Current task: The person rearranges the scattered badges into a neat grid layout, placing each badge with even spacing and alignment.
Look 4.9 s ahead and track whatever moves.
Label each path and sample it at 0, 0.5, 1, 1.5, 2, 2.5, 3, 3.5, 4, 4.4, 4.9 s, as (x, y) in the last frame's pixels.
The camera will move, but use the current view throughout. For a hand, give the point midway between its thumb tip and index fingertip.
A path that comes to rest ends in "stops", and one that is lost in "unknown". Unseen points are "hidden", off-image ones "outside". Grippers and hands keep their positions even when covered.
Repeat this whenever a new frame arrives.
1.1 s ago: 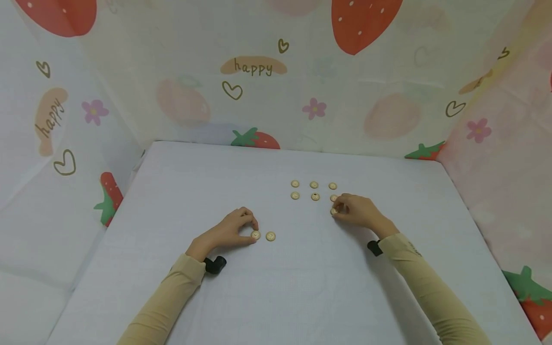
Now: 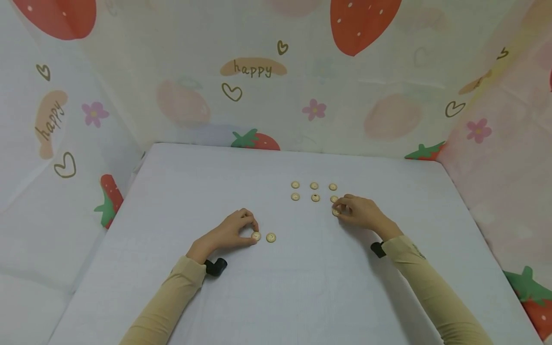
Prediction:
right hand: (329, 210) (331, 211) (330, 211) (330, 211) (330, 211) (330, 211) (330, 211) (329, 211) (329, 210) (324, 209) (310, 210)

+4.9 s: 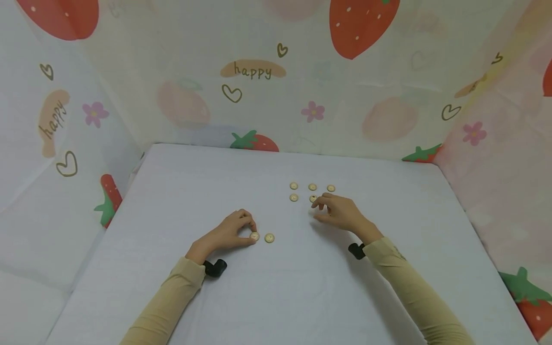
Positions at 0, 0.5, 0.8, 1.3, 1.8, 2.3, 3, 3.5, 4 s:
small round gold badge: (269, 238) (269, 238) (269, 238) (269, 238) (269, 238) (269, 238) (270, 237) (277, 235) (287, 230)
right hand: (309, 210) (293, 217) (283, 222) (271, 230) (266, 234) (266, 234) (267, 234) (273, 231) (284, 228)

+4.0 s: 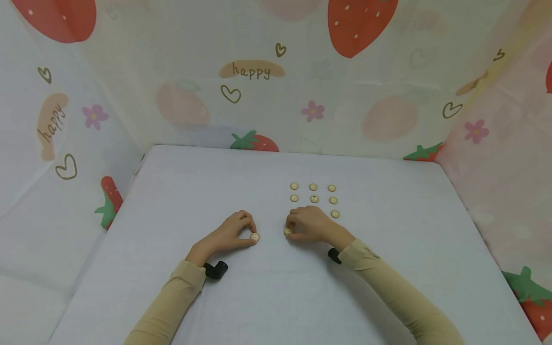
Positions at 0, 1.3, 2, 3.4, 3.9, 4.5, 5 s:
small round gold badge: (287, 231) (313, 216) (315, 213) stops
right hand: (284, 228) (309, 212) stops

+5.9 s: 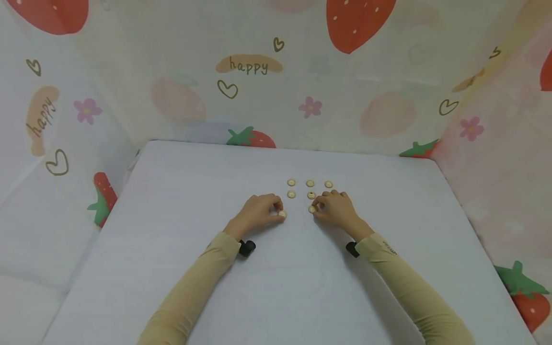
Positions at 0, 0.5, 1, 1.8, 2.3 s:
small round gold badge: (282, 214) (289, 207) stops

